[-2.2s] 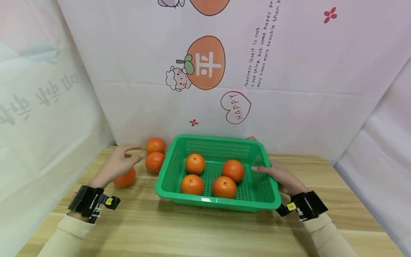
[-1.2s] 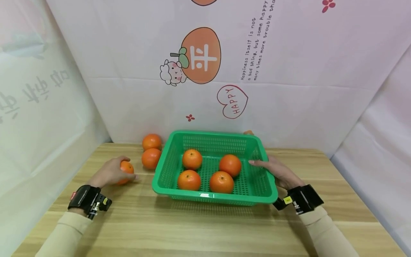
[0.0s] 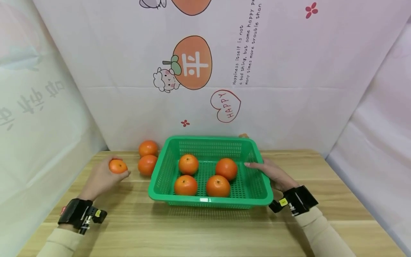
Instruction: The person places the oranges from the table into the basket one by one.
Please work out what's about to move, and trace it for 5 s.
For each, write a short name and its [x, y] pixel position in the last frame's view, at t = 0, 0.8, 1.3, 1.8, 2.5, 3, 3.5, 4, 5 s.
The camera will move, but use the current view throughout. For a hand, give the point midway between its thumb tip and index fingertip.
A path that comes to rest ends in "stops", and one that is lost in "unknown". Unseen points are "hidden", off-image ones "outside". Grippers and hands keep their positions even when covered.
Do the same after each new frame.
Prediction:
orange: [116, 170] [132, 155] [149, 152] [167, 151] [195, 152] [219, 155] [231, 156] [241, 161] [239, 165]
left hand: [130, 166] [145, 149] [163, 147] [181, 147] [209, 150] [231, 159] [242, 161] [251, 167] [248, 170]

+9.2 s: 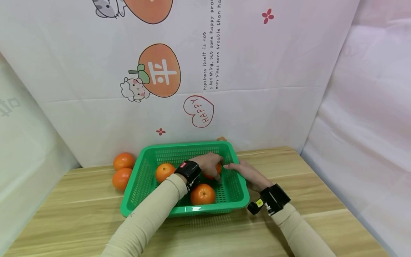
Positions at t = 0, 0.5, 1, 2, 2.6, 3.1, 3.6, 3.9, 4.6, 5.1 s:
left hand: [227, 172] [227, 167] [227, 163] [211, 149] [186, 137] [163, 136] [144, 157] [139, 164] [134, 180] [137, 185]

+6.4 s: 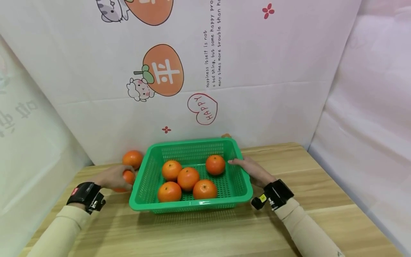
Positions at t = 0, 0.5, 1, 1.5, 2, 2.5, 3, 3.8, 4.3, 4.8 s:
orange: [124, 180] [120, 167] [130, 155] [157, 158] [175, 163] [187, 171] [206, 174] [222, 177] [226, 183] [225, 186]
left hand: [140, 185] [137, 169] [143, 161] [169, 163] [186, 169] [200, 178] [218, 183] [234, 180] [237, 186] [237, 189]

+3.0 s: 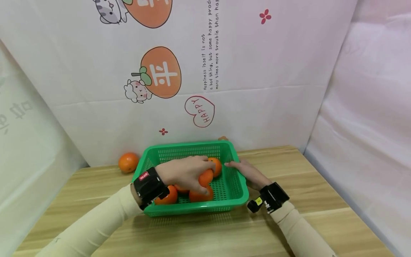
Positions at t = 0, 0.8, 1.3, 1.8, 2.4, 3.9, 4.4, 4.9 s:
orange: [203, 176] [219, 179] [223, 185] [222, 188] [221, 189] [221, 190] stops
left hand: [215, 185] [230, 182] [234, 188] [233, 191] [232, 190] [231, 192] [231, 186] [226, 184]

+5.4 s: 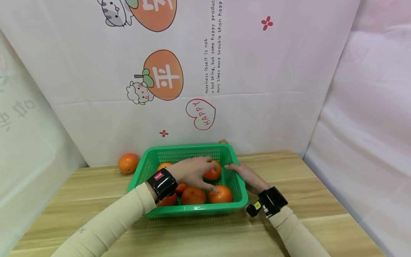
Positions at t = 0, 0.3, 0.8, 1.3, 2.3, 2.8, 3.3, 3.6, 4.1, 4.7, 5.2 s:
left hand: [221, 181] [217, 177] [204, 161] [193, 153] [150, 144] [139, 152] [137, 157] [137, 164] [135, 170] stops

